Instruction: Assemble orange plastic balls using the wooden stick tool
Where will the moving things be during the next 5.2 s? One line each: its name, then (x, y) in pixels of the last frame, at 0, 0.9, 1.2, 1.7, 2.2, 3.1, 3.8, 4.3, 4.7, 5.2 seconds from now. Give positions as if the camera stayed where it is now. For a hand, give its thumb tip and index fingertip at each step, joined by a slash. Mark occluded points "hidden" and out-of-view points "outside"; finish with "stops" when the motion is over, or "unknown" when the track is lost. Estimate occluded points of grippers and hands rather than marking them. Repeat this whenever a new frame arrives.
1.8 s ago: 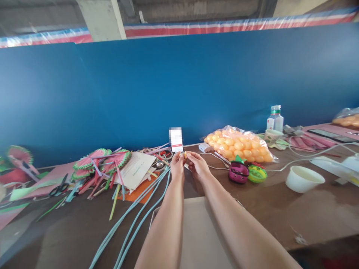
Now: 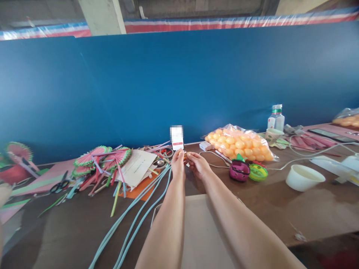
wooden-handled hammer: hidden hidden hidden hidden hidden hidden hidden hidden (224, 190) (204, 168)
small orange plastic ball piece: (185, 155) (185, 154) (184, 154) (185, 155) (185, 156) (184, 155) (184, 155) (184, 155) (182, 156) (175, 158)
left hand: (183, 149)/(181, 149) (182, 150)/(182, 149) (182, 150)/(182, 149) (183, 151)/(183, 150) (182, 151)/(183, 151) (181, 151)/(184, 152) (182, 151)/(183, 151) (183, 151)/(183, 150) (178, 151)/(180, 152) (170, 155)/(172, 156)
right hand: (186, 154)/(187, 154) (187, 154)/(187, 155) (187, 154)/(188, 155) (187, 153)/(188, 155) (186, 153)/(187, 155) (185, 154)/(185, 154) (185, 153)/(185, 153) (185, 153)/(185, 154) (187, 155)/(188, 152) (192, 160)/(189, 155)

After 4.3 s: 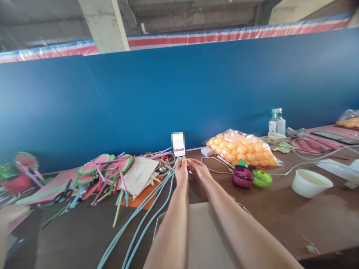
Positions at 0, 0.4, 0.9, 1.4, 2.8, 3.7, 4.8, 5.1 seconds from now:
wooden-handled hammer: hidden (228, 197) (206, 175) stops
small orange plastic ball piece: (186, 161) (184, 162) (177, 165) stops
left hand: (184, 157)/(185, 156) (180, 158)/(181, 159) (172, 162)/(173, 162) (171, 162)/(173, 162) (169, 163)/(171, 163) stops
right hand: (187, 160)/(187, 160) (189, 161)/(189, 158) (194, 167)/(191, 161) (191, 166)/(187, 159) stops

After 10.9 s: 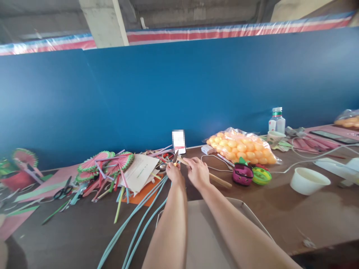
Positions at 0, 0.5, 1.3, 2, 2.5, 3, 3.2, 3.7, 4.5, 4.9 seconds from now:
wooden-handled hammer: (203, 173) (203, 172) (207, 173) (208, 179) (208, 179) (209, 179) (209, 179) (210, 179) (208, 181) (208, 181)
small orange plastic ball piece: (175, 164) (175, 164) (175, 163) (176, 163) (176, 163) (177, 163) (177, 163) (177, 163) (182, 162) (183, 163)
left hand: (169, 162)/(172, 161) (169, 162)/(172, 161) (169, 162)/(172, 161) (171, 161)/(173, 160) (171, 161)/(174, 161) (172, 161)/(174, 161) (172, 162)/(174, 161) (172, 162)/(175, 161) (179, 160)/(180, 160) (180, 159)/(181, 160)
right hand: (190, 166)/(183, 158) (190, 166)/(184, 158) (194, 165)/(189, 157) (194, 170)/(190, 165) (194, 170)/(191, 166) (195, 171)/(192, 167) (196, 171)/(192, 167) (196, 171)/(192, 168) (197, 147)/(193, 141) (231, 149)/(228, 149)

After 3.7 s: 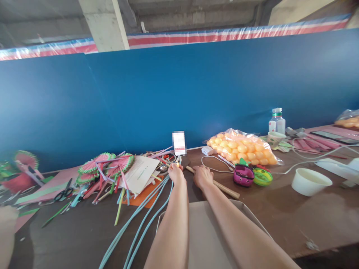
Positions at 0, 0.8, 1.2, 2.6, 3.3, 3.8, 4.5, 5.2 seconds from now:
wooden-handled hammer: (211, 181) (230, 192) stops
left hand: (173, 163)/(175, 163) (179, 162)/(181, 161) (180, 161)/(181, 162) (181, 162)/(182, 162) (181, 162)/(182, 162) (178, 161)/(179, 161) (178, 160)/(178, 158) (179, 160)/(178, 156)
right hand: (197, 173)/(192, 169) (197, 149)/(193, 142) (231, 150)/(228, 150) unknown

